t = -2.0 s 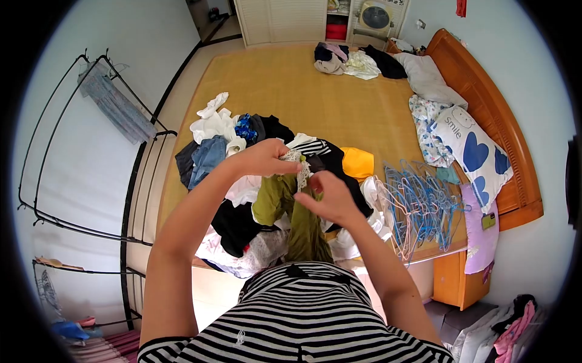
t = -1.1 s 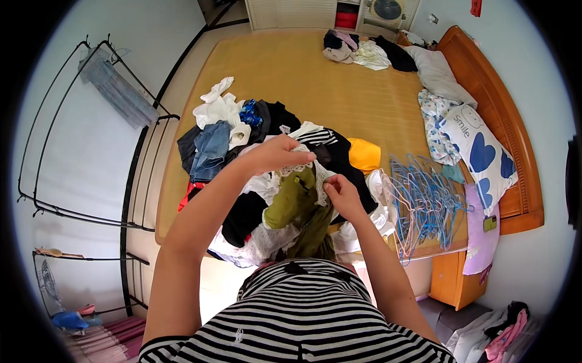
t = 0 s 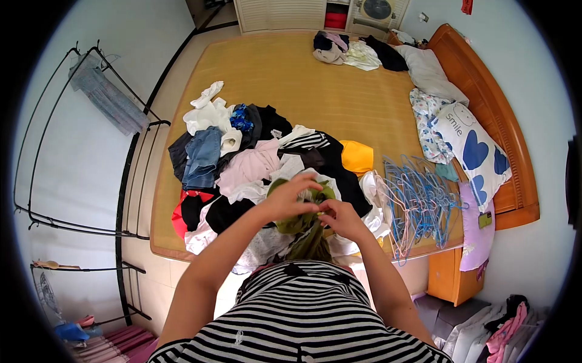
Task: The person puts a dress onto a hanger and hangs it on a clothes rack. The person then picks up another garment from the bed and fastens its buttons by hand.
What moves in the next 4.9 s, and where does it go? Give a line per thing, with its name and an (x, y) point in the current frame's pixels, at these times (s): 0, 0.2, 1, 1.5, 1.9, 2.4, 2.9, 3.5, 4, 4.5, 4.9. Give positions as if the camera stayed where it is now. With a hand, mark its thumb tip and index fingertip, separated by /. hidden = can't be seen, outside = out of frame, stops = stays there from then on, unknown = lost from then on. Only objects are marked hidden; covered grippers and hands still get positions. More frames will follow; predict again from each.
olive green dress with white lace trim: (306, 227) (310, 230) (310, 229) (313, 231) (313, 234) stops
left hand: (314, 208)/(319, 189) (315, 223)/(319, 204) (307, 217)/(309, 212) (311, 216)/(313, 211) (312, 226)/(315, 218) (312, 231)/(314, 226) stops
right hand: (322, 218)/(319, 211) (321, 214)/(319, 206) (317, 216)/(317, 208) (321, 220)/(319, 215) (322, 225)/(321, 220) (322, 234)/(320, 229) stops

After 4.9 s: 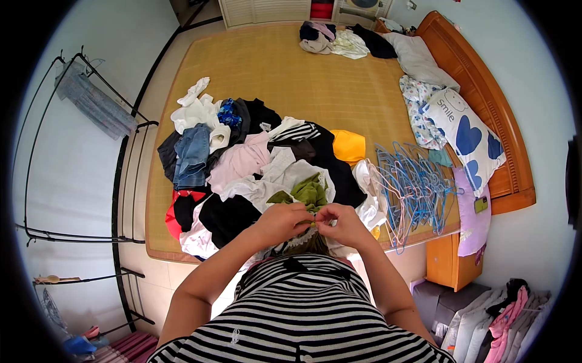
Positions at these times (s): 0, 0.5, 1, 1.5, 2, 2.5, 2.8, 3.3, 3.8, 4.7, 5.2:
olive green dress with white lace trim: (310, 231) (308, 227) (303, 228) (298, 227) (301, 227) (304, 228) (303, 229) (303, 230) (303, 227) (304, 225) (298, 222)
left hand: (307, 228)/(309, 222) (306, 214)/(306, 215) (303, 213)/(303, 214) (294, 207)/(295, 198) (295, 216)/(295, 208) (297, 219)/(299, 213) (295, 220)/(299, 215) (300, 224)/(300, 218) (299, 222)/(298, 216) (298, 224)/(299, 214) (275, 213)/(298, 192)
right hand: (318, 227)/(319, 221) (317, 217)/(319, 211) (311, 211)/(312, 206) (305, 205)/(305, 202) (304, 211)/(305, 207) (310, 216)/(310, 212) (309, 220)/(309, 215) (309, 219)/(309, 215) (308, 219)/(307, 215) (316, 214)/(315, 211) (310, 212)/(309, 210)

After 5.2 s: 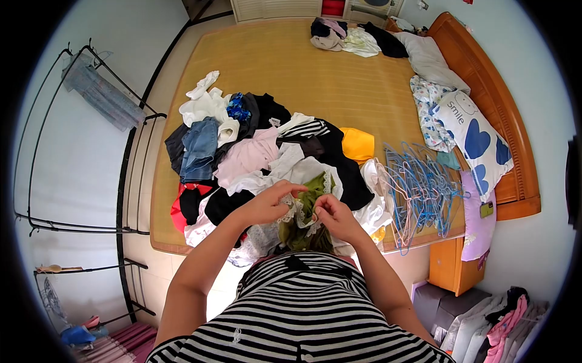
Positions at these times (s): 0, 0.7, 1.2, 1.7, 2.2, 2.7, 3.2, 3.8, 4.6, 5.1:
olive green dress with white lace trim: (305, 220) (295, 229) (302, 232) (296, 233) (294, 229) (299, 226) (299, 222) stops
left hand: (282, 210)/(306, 190) (282, 203)/(291, 192) (287, 212)/(294, 206) (295, 208)/(300, 203) (292, 194)/(297, 187) (290, 215)/(298, 192) (287, 197)/(287, 200) (293, 203)/(293, 200) stops
right hand: (317, 210)/(316, 208) (295, 221)/(291, 206) (304, 224)/(305, 218) (298, 217)/(290, 210) (300, 222)/(298, 213) (306, 211)/(305, 199) (303, 211)/(304, 205) (301, 208)/(304, 203) (302, 205)/(306, 200) (305, 204)/(305, 201)

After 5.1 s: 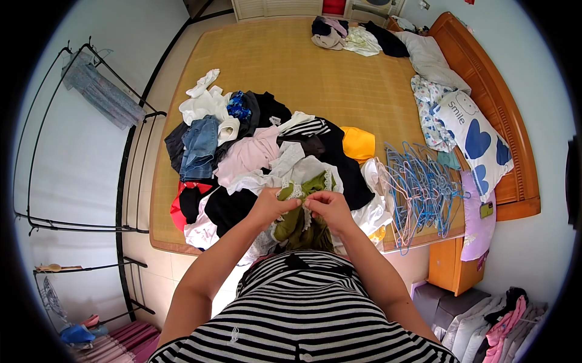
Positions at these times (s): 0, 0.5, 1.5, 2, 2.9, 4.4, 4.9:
olive green dress with white lace trim: (302, 220) (303, 220) (304, 225) (306, 225) (304, 223) (311, 200) (315, 201)
left hand: (298, 204)/(297, 202) (300, 206)/(300, 203) (300, 212)/(299, 211) (301, 214)/(301, 213) (299, 202)/(297, 195) (317, 253)/(322, 237) (285, 194)/(283, 191)
right hand: (306, 204)/(306, 201) (307, 205)/(307, 202) (310, 211)/(308, 211) (311, 213)/(309, 213) (308, 208)/(309, 204) (351, 176)/(344, 172) (358, 181)/(353, 178)

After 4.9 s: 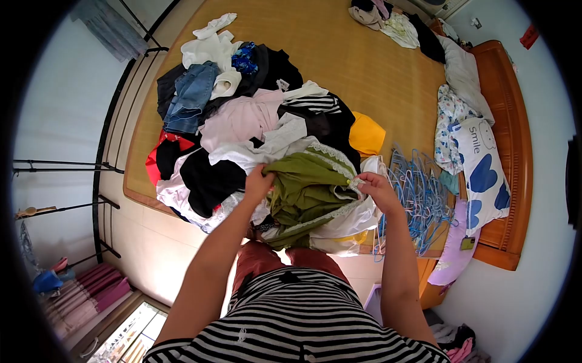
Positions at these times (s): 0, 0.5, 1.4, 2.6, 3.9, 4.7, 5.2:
olive green dress with white lace trim: (305, 192) (291, 145) (290, 153) (280, 162) (290, 151) (293, 147) (292, 147)
left hand: (272, 174)/(271, 169) (259, 101)/(242, 80) (269, 192)/(263, 194) (249, 232)/(244, 228) (275, 166)/(273, 160) (273, 183)/(276, 174) (295, 186)/(288, 186)
right hand: (359, 186)/(354, 181) (350, 136)/(352, 129) (308, 172)/(313, 172) (274, 199)/(283, 182) (334, 105)/(334, 104) (344, 93)/(343, 93) (346, 91)/(345, 91)

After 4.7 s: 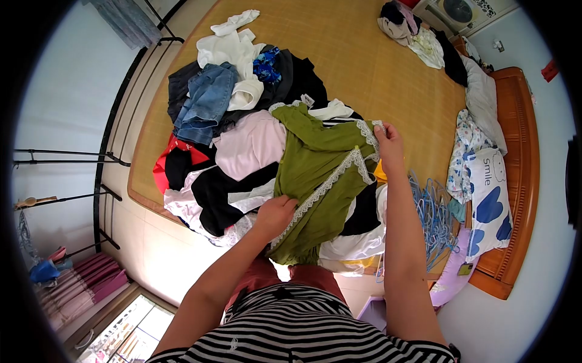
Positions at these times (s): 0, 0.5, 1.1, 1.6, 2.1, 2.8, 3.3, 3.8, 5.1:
olive green dress with white lace trim: (316, 178) (316, 178) (314, 183) (317, 178) (331, 184) (333, 183) (333, 185) (330, 202) (320, 230)
left hand: (292, 212)/(295, 203) (314, 217)/(306, 214) (258, 194)/(261, 203) (261, 174)/(264, 173) (359, 142)/(355, 128) (347, 144)/(344, 138) (360, 154)/(359, 152) (346, 179)/(346, 177) (322, 245)/(320, 239)
right hand: (376, 126)/(375, 124) (380, 126)/(378, 125) (384, 117)/(385, 116) (378, 109)/(379, 109) (373, 117)/(369, 125) (382, 135)/(383, 140) (389, 143)/(387, 145) (357, 184)/(354, 168) (336, 246)/(332, 237)

